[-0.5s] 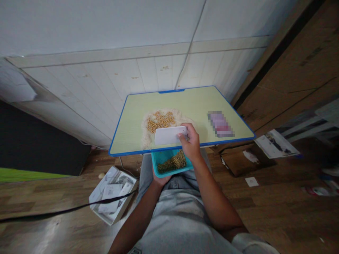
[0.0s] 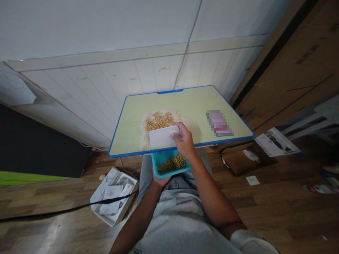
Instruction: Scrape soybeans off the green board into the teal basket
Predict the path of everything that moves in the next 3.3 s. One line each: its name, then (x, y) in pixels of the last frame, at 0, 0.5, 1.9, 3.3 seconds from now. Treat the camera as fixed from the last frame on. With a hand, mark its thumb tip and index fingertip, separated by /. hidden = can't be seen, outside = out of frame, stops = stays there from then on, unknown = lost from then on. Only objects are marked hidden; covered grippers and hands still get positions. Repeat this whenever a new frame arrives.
white plastic scraper card: (164, 137) (160, 138) (179, 126) (178, 128)
right hand: (171, 134)/(170, 127) (167, 136)/(166, 129) (185, 128)/(186, 122) (184, 129)/(187, 124)

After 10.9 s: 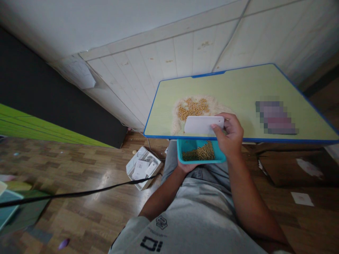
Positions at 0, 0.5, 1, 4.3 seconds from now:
white plastic scraper card: (204, 125) (197, 122) (200, 123) (215, 119)
right hand: (211, 125)/(214, 119) (204, 123)/(205, 115) (206, 123)/(207, 116) (220, 123)/(227, 115)

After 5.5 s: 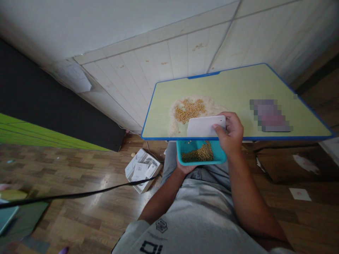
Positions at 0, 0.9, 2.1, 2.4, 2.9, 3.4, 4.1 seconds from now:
white plastic scraper card: (206, 126) (211, 120) (204, 125) stops
right hand: (213, 125)/(217, 118) (218, 122)/(225, 115) (211, 126)/(214, 118) stops

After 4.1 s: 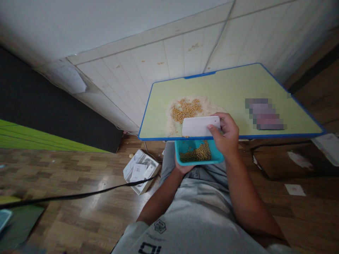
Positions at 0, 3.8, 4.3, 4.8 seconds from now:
right hand: (207, 126)/(210, 119) (212, 123)/(216, 116) (209, 126)/(213, 119) (207, 126)/(212, 119)

